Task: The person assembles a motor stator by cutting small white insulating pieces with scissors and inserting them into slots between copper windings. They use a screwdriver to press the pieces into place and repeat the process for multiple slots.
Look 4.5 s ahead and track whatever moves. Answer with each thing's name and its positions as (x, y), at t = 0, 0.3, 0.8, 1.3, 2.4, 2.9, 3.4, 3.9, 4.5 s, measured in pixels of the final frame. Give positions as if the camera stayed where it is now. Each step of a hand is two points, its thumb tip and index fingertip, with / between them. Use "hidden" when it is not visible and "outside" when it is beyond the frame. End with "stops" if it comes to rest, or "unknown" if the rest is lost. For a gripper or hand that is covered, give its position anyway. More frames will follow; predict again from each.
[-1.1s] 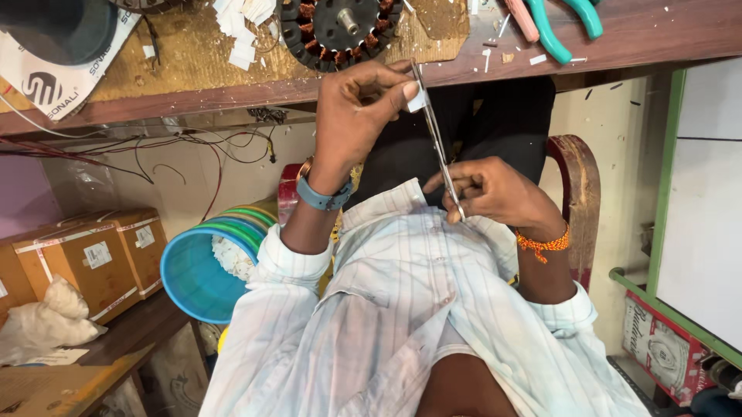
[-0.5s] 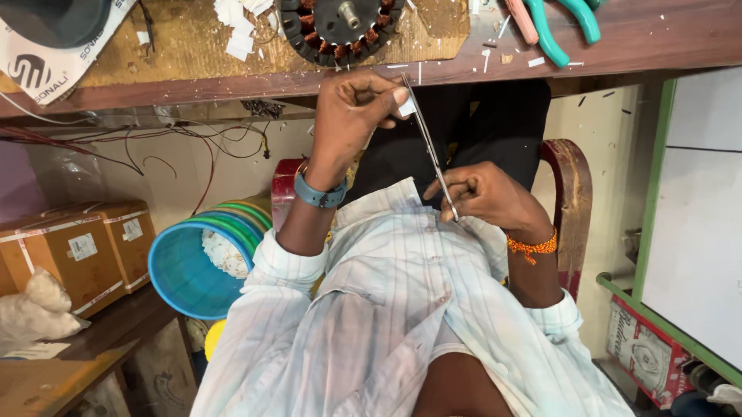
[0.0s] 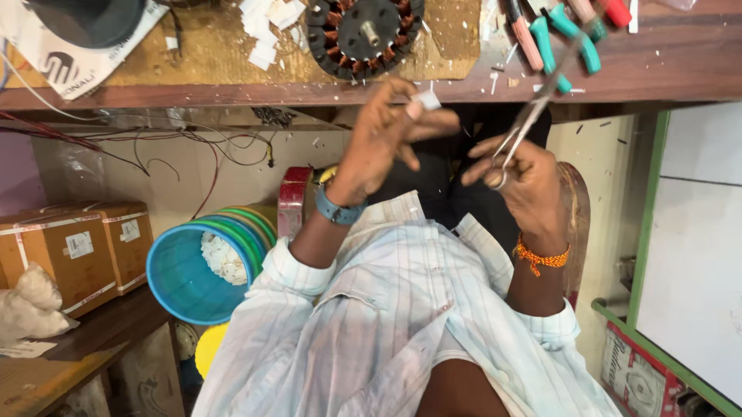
long metal scissors: (540, 101) (562, 111) (582, 123) (553, 116) (465, 163) (478, 175) (652, 1) (628, 13) (628, 13)
small white insulating piece: (427, 101) (452, 124) (482, 138) (479, 129) (448, 121) (446, 119) hidden hidden (475, 111)
left hand: (417, 106)/(419, 103) (443, 124)/(441, 99) (472, 135)/(476, 127) (471, 126)/(476, 114) (442, 111)/(443, 113) (444, 108)/(444, 107) (449, 143)/(462, 140) (467, 122)/(489, 111) (456, 123)/(452, 109)
right hand: (476, 179)/(475, 156) (477, 168)/(487, 118) (493, 137)/(511, 125) (480, 174)/(481, 145) (467, 236)/(452, 206) (496, 230)/(486, 208) (643, 85)/(650, 61) (591, 87)/(604, 48) (471, 121)/(470, 99)

